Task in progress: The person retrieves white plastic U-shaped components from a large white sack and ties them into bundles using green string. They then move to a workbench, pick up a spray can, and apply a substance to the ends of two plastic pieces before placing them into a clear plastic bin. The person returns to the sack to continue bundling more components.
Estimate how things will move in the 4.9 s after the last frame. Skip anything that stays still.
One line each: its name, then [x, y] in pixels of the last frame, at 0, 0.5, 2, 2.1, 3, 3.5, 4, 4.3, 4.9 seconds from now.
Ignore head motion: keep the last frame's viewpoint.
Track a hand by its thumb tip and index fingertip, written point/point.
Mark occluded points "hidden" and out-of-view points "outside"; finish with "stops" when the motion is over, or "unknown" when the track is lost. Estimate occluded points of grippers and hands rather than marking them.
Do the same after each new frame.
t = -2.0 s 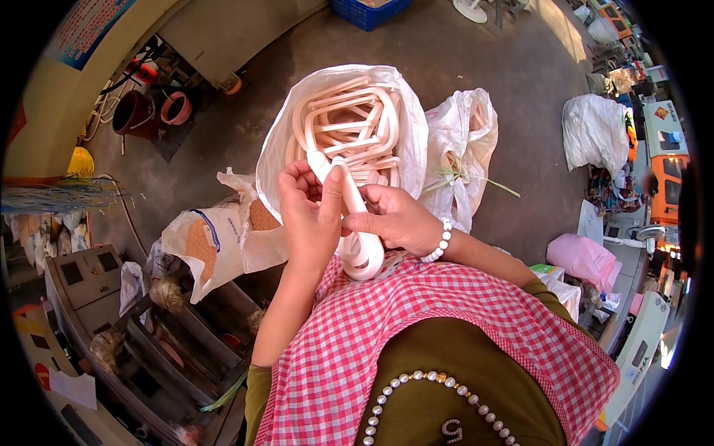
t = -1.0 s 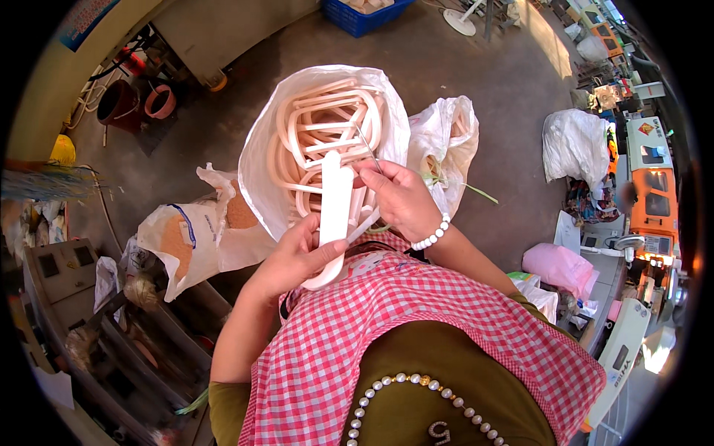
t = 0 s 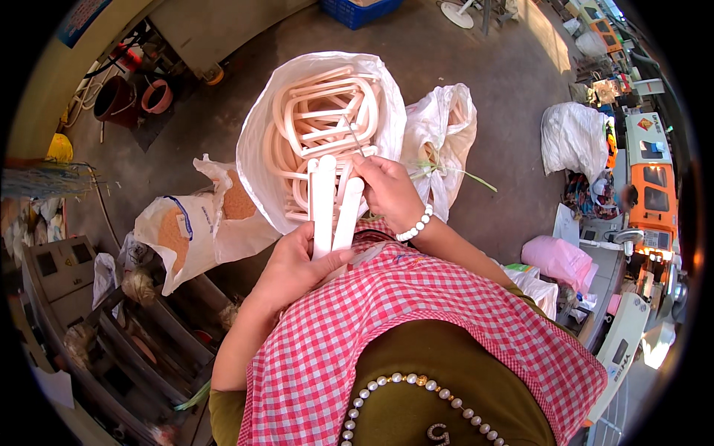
bunch of white plastic U-shaped handles: [332, 212] [329, 215] [239, 325] [245, 340] [310, 372] [333, 398] [344, 420] [340, 426] [341, 435]
large needle with green string: [358, 145] [343, 161] [260, 235] [253, 255] [355, 148] hidden hidden hidden hidden
left hand: [350, 251]/[341, 234] [344, 256]/[338, 237] [264, 323]/[253, 314] [265, 336]/[256, 329] [319, 373]/[310, 368] [337, 393]/[328, 390] [342, 415]/[338, 413] [333, 423]/[333, 419] [334, 436]/[334, 432]
right hand: [359, 158]/[352, 179] [344, 189]/[346, 189] [289, 243]/[277, 250] [280, 262]/[270, 267] [372, 145]/[377, 140] [381, 132]/[380, 132] [340, 153]/[339, 149] [282, 195]/[282, 188] [216, 290]/[214, 281]

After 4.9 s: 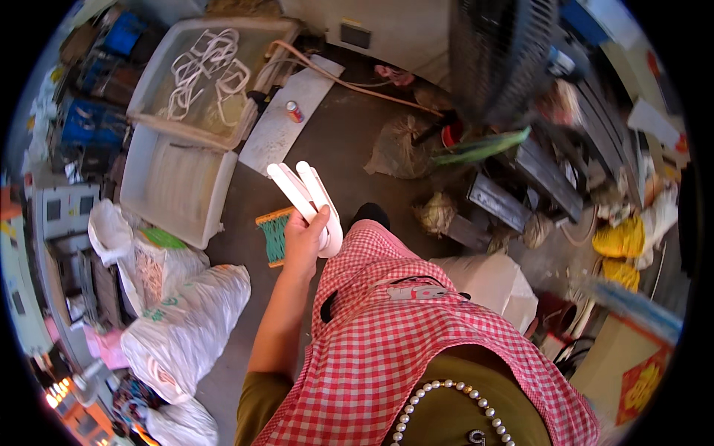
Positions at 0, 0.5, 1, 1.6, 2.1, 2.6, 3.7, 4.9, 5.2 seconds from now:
bunch of white plastic U-shaped handles: [309, 204] [229, 140] [219, 133] [201, 124] [161, 111] [134, 118] [136, 123] [136, 131] [135, 134]
black and yellow cloth: [258, 98] [258, 98] [258, 98] [222, 96] [164, 95] [136, 96] [141, 111] [154, 106] [166, 104]
left hand: [326, 207]/[323, 201] [240, 138]/[239, 139] [227, 129]/[227, 133] [210, 118]/[210, 125] [172, 104]/[172, 110] [144, 106]/[146, 112] [144, 112]/[147, 118] [147, 119]/[149, 124] [145, 121]/[146, 126]
right hand: [477, 303]/[477, 306] [332, 133]/[335, 134] [273, 105]/[277, 108] [223, 89]/[225, 87] [161, 96]/[162, 96] [125, 89]/[127, 91] [126, 116]/[126, 114] [129, 119]/[133, 116] [145, 102]/[145, 106]

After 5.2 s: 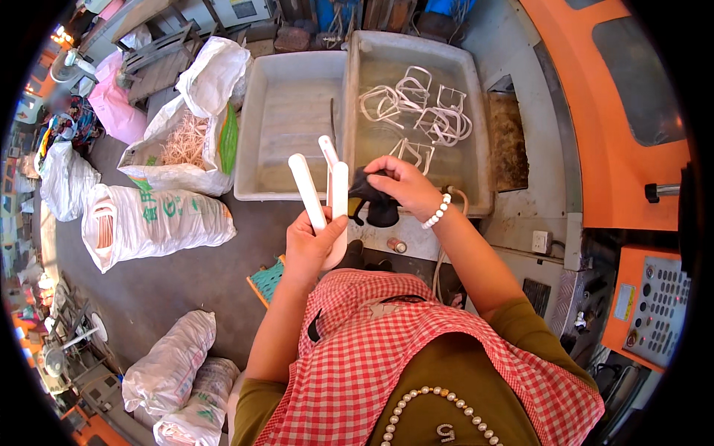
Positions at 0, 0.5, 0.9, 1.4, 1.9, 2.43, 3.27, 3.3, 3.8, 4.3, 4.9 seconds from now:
bunch of white plastic U-shaped handles: [326, 201] [317, 293] [321, 291] [305, 232] [299, 225] [348, 235] [354, 241] [355, 241] [363, 225] [359, 201] [366, 200]
black and yellow cloth: [374, 201] [435, 215] [437, 234] [441, 239] [440, 234] [420, 209] [391, 209] stops
red spray can: [397, 245] [397, 245] [397, 245] [397, 245] [397, 245] [397, 245] [397, 245] [397, 245] [417, 232] [470, 208] [466, 217]
left hand: [345, 220]/[339, 216] [323, 337]/[329, 326] [317, 345]/[327, 329] [322, 260]/[317, 248] [314, 245]/[310, 236] [355, 247]/[350, 246] [358, 251]/[354, 250] [359, 251]/[355, 250] [366, 236]/[362, 234] [362, 218]/[358, 211] [383, 222]/[377, 213]
right hand: [371, 180]/[367, 173] [436, 198]/[436, 193] [441, 219]/[443, 214] [446, 222]/[448, 219] [437, 224]/[445, 212] [423, 206]/[426, 199] [389, 256]/[404, 244] [389, 256]/[404, 244] [417, 248]/[433, 235] [515, 207]/[500, 176] [455, 195]/[465, 141]

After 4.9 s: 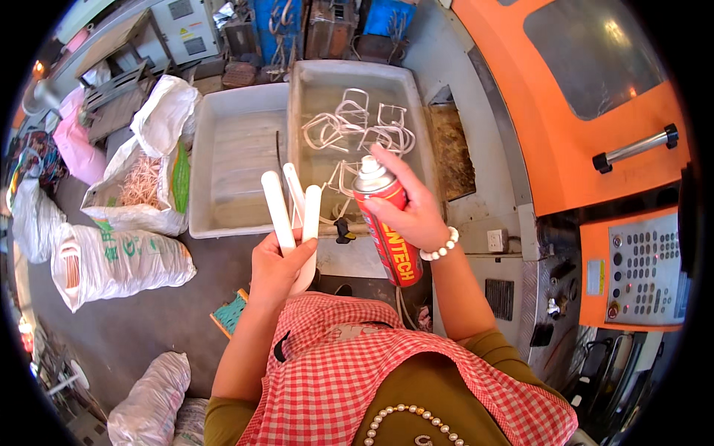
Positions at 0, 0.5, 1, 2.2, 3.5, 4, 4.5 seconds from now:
bunch of white plastic U-shaped handles: [295, 221] [288, 223] [281, 224] [275, 217] [281, 278] [289, 265] [293, 258]
red spray can: [387, 223] [341, 229] [342, 229] [335, 225] [361, 251] stops
right hand: [372, 202]/[377, 150] [311, 227]/[306, 185] [311, 224]/[309, 186] [309, 222]/[308, 185] [358, 261]/[367, 249] [360, 262]/[370, 250] [342, 237]/[347, 235]

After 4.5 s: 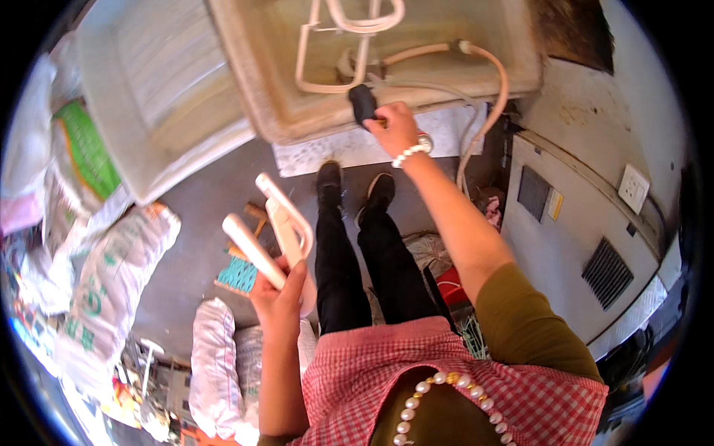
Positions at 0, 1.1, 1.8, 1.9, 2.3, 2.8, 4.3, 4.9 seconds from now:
bunch of white plastic U-shaped handles: [279, 240] outside [233, 412] [258, 405] [322, 395] [305, 414] outside outside
black and yellow cloth: [364, 106] [167, 202] [356, 113] [378, 109] [372, 97] [344, 138] hidden hidden
left hand: [300, 264]/[293, 259] outside [240, 414]/[233, 399] [256, 404]/[251, 391] [304, 401]/[309, 388] [293, 417]/[295, 406] outside outside
right hand: [371, 124]/[380, 119] [79, 225]/[108, 127] [338, 110]/[350, 79] [365, 95]/[374, 76] [385, 98]/[389, 89] [384, 192]/[391, 190] outside [216, 435]/[218, 428]

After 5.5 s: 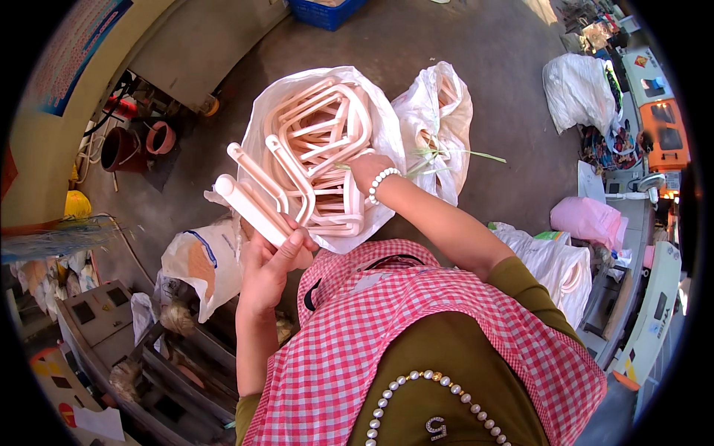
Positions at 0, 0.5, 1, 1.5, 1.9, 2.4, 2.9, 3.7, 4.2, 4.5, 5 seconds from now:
bunch of white plastic U-shaped handles: [266, 198] [258, 197] [319, 186] [315, 132] [314, 121] [315, 125] [317, 128] hidden hidden hidden hidden
large needle with green string: [345, 166] [353, 161] [354, 166] [407, 174] [421, 192] [434, 175] [428, 174] [404, 179] [398, 184] [400, 183] [388, 184]
white plastic U-shaped handle: hidden hidden hidden hidden hidden hidden [306, 123] [290, 128] [318, 195] stops
left hand: [298, 232]/[296, 223] [297, 229]/[292, 221] [340, 239]/[334, 223] [317, 182]/[321, 173] [310, 156]/[312, 143] [308, 152]/[309, 139] [288, 160]/[268, 145] [265, 157]/[262, 158] [282, 213]/[273, 216] [285, 215]/[277, 219] [288, 211]/[278, 213]
right hand: [360, 171]/[361, 173] [368, 175]/[369, 172] [366, 173]/[368, 171] [409, 178]/[402, 177] [433, 194]/[413, 184] [448, 196]/[439, 183] [432, 193]/[425, 192] [419, 201]/[411, 197] [413, 203]/[406, 201] [405, 201]/[403, 198] [389, 200]/[390, 201]

